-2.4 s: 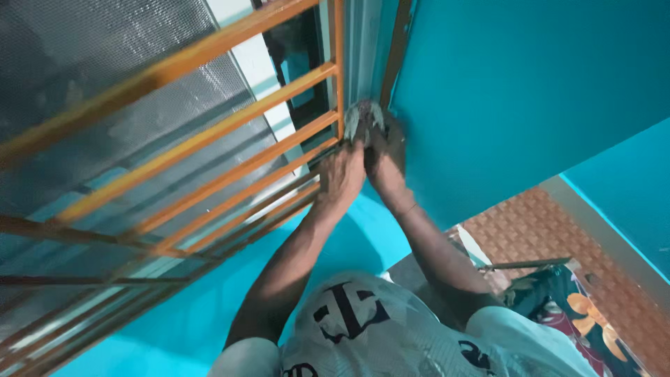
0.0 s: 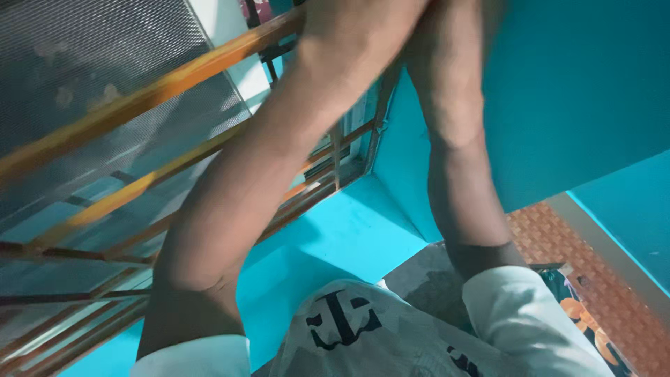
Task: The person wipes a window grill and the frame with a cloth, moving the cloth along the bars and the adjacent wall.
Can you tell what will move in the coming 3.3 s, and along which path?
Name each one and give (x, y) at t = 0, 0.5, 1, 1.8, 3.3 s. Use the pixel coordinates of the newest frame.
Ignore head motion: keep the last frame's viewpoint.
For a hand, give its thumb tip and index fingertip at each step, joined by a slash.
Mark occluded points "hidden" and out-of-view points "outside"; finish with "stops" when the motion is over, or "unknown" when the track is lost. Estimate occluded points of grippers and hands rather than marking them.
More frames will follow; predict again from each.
white and red cloth: hidden hidden hidden (385, 47) (357, 154)
right hand: (410, 4)/outside (414, 16)/outside (388, 53)/(415, 7) (379, 109)/(396, 68) (363, 186)/(367, 163)

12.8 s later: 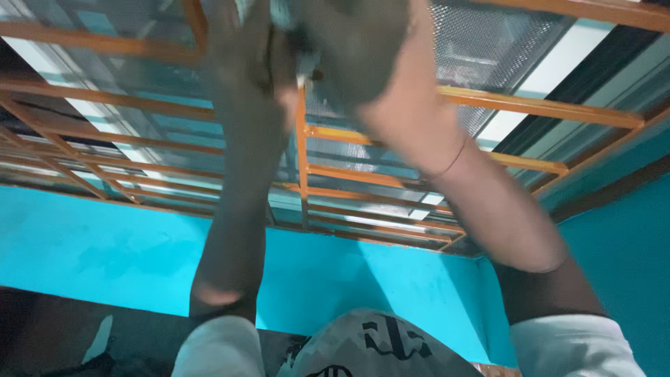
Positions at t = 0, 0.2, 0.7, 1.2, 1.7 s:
white and red cloth: (281, 21) (282, 57) (353, 65) (488, 72) (623, 117)
left hand: (279, 42)/(274, 6) (294, 98)/(286, 64) (348, 114)/(349, 89) (448, 126)/(470, 89) (575, 152)/(606, 124)
right hand: (319, 54)/(303, 17) (313, 93)/(295, 63) (387, 112)/(364, 76) (501, 134)/(500, 100) (609, 177)/(622, 141)

